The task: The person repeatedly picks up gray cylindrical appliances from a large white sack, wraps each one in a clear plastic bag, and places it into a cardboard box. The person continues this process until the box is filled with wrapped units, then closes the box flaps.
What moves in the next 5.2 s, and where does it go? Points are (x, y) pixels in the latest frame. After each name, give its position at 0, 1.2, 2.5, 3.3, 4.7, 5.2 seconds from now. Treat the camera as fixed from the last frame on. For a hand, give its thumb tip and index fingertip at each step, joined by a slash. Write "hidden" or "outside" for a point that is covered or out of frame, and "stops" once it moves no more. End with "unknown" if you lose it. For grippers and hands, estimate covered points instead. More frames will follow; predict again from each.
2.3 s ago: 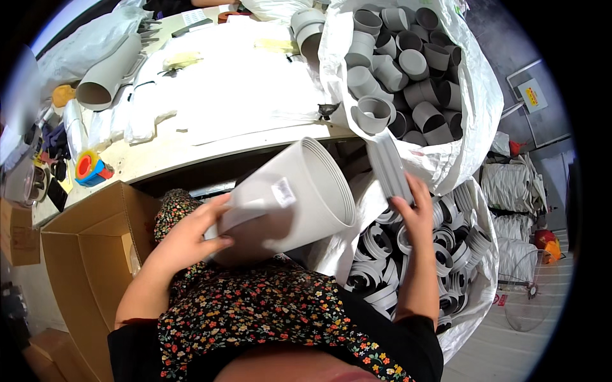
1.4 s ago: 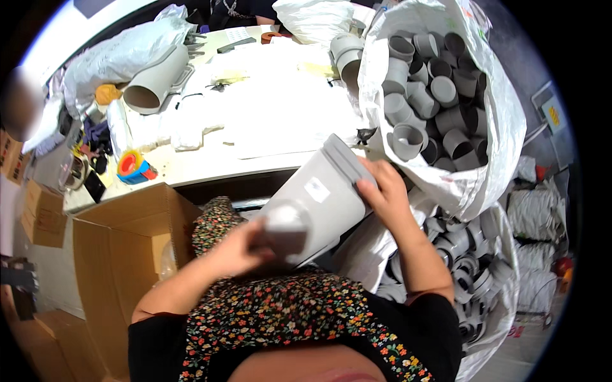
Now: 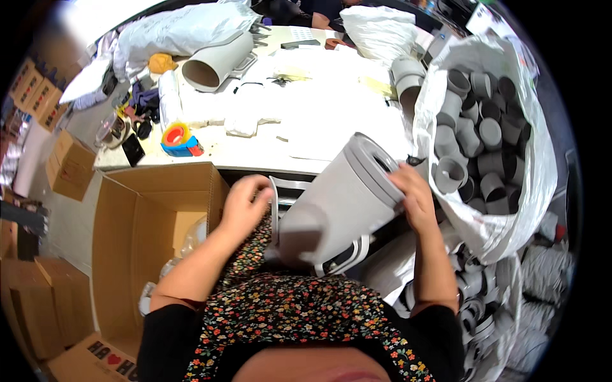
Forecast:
gray thermos shell with handles: (330, 208) (329, 222) (327, 193) (144, 260) hidden (179, 264)
gray threaded round base: (377, 169) (391, 204) (359, 152) (140, 219) hidden hidden
clear plastic bag: hidden (313, 137) (329, 184) (151, 270) hidden (180, 259)
gray thermos shell with handles: (218, 62) (218, 62) (218, 62) (218, 62) (210, 63) (259, 129)
gray cup cap: (449, 175) (449, 175) (449, 175) hidden (450, 165) (401, 166)
left hand: (269, 192)/(267, 183) (321, 171)/(319, 167) (250, 222)/(255, 212) (123, 264)/(118, 259) (216, 86)/(203, 83) (164, 140)/(177, 135)
right hand: (403, 197)/(388, 177) (339, 148)/(336, 162) (328, 264)/(329, 259) (282, 230)/(280, 229) (453, 197)/(457, 197) (421, 186)/(404, 168)

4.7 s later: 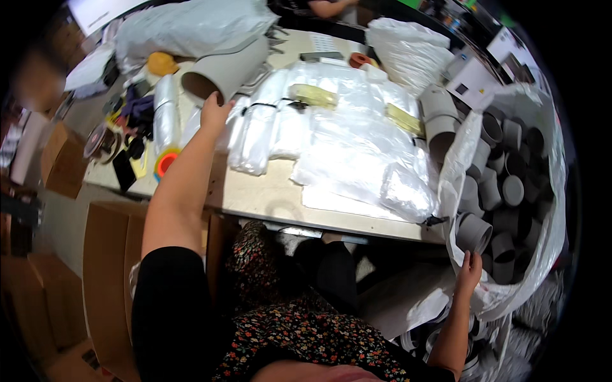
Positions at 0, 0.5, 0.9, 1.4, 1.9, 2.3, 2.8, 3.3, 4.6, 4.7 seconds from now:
gray thermos shell with handles: (226, 72) (272, 166) (224, 212) (272, 205) (286, 213) (351, 279) (367, 300) (356, 297) (355, 291) (354, 292)
gray cup cap: (472, 233) (417, 275) (294, 296) (280, 291) (293, 300) (294, 307) (295, 321) (298, 344) hidden hidden
gray threaded round base: hidden hidden hidden (385, 381) (401, 371) (441, 340) (424, 304) (418, 292) (406, 286) (404, 287)
left hand: (231, 100)/(216, 93) (164, 173)/(180, 163) (136, 161)/(160, 148) (244, 156)/(238, 135) (253, 210)/(249, 197) (295, 292)/(304, 263) (311, 312)/(329, 283) (312, 283)/(314, 261) (319, 278)/(334, 241) (322, 283)/(338, 248)
right hand: (466, 255)/(469, 254) (440, 261)/(427, 235) (335, 321)/(334, 303) (406, 372)/(412, 377) (410, 362)/(422, 358) (451, 327)/(457, 320) (434, 340)/(458, 300) (401, 325)/(425, 296) (451, 257)/(433, 260) (446, 209)/(435, 210)

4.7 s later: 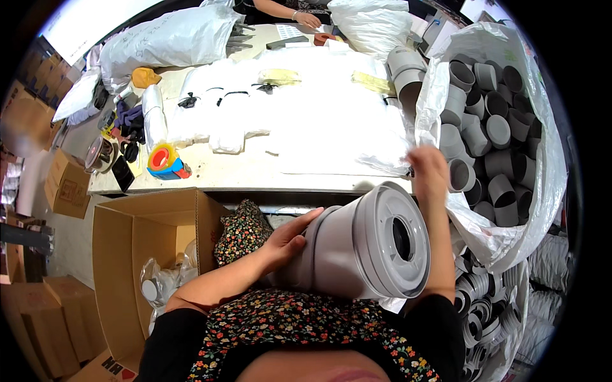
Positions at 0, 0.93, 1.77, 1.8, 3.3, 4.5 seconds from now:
gray thermos shell with handles: (339, 248) (329, 245) (308, 197) (294, 199) (173, 262) (173, 263)
gray cup cap: hidden (276, 268) hidden hidden (169, 261) (170, 261)
gray threaded round base: (394, 239) (372, 221) (334, 130) (318, 130) hidden hidden
clear plastic bag: hidden (344, 150) (308, 188) (294, 189) (174, 262) (176, 263)
gray cup cap: (460, 175) (460, 175) (460, 175) (460, 175) (460, 175) (301, 256)
left hand: (303, 241)/(319, 210) (332, 162)/(327, 160) (278, 264)/(271, 241) (292, 266)/(282, 236) (197, 252)/(200, 249) (284, 262)/(291, 242)
right hand: (420, 152)/(410, 155) (392, 171)/(377, 179) (302, 291)/(297, 286) (297, 294)/(291, 291) (387, 196)/(388, 188) (326, 270)/(322, 230)

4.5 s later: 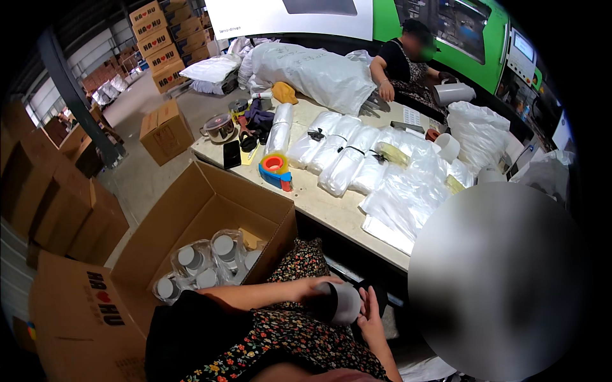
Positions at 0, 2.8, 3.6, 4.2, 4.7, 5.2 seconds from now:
gray cup cap: (339, 302) (399, 253) stops
right hand: (358, 317)/(370, 288) (393, 254)/(404, 241) stops

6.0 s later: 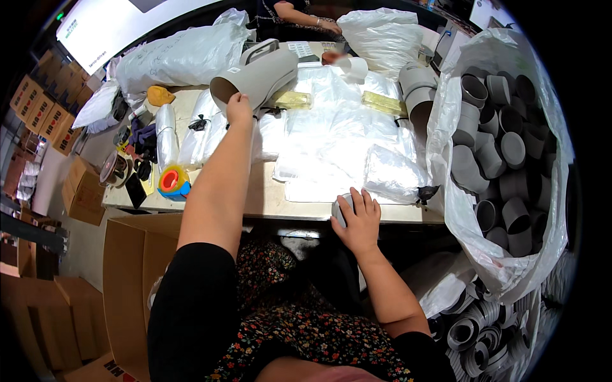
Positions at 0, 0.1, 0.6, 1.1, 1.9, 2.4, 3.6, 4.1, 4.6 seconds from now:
gray cup cap: (342, 209) (342, 209) (347, 223) (280, 297) (270, 306) hidden (262, 299) (265, 300) hidden
gray thermos shell with handles: (256, 78) (252, 80) (252, 208) (297, 226) (331, 273) (351, 300) (330, 266) (340, 266) (327, 274)
gray threaded round base: hidden hidden hidden hidden (447, 318) (412, 255) (385, 237) (392, 247) (379, 264)
left hand: (247, 92)/(238, 93) (236, 90)/(233, 90) (143, 195)/(156, 187) (237, 159)/(246, 150) (288, 267)/(293, 247) (299, 296)/(306, 274) (272, 226)/(289, 209) (298, 249)/(317, 216) (297, 234)/(323, 221)
right hand: (337, 218)/(342, 198) (337, 217)/(342, 198) (372, 209)/(360, 199) (345, 325)/(346, 315) (466, 324)/(464, 312) (417, 282)/(433, 251) (421, 219)/(418, 240) (357, 164)/(350, 194) (348, 224)/(326, 237)

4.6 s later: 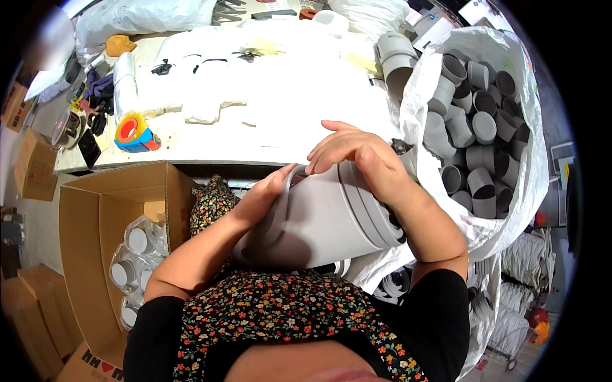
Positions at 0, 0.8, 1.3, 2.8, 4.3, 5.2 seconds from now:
gray cup cap: hidden hidden hidden hidden (115, 245) (127, 264)
gray thermos shell with handles: (316, 218) (310, 221) (328, 241) (111, 245) (139, 253) (130, 264)
gray threaded round base: (373, 205) (369, 203) (358, 212) (99, 179) hidden hidden
clear plastic bag: hidden (313, 104) (335, 114) (118, 260) (143, 252) (132, 259)
gray cup cap: (451, 179) (451, 179) (451, 179) hidden (453, 174) (370, 140)
left hand: (280, 176)/(298, 166) (271, 198)/(287, 175) (320, 131)/(312, 128) (87, 266)/(80, 257) (133, 240)/(133, 232) (226, 203)/(235, 190)
right hand: (367, 155)/(326, 174) (313, 129)/(307, 138) (347, 119)/(323, 127) (262, 216)/(256, 206) (458, 170)/(462, 162) (392, 146)/(386, 147)

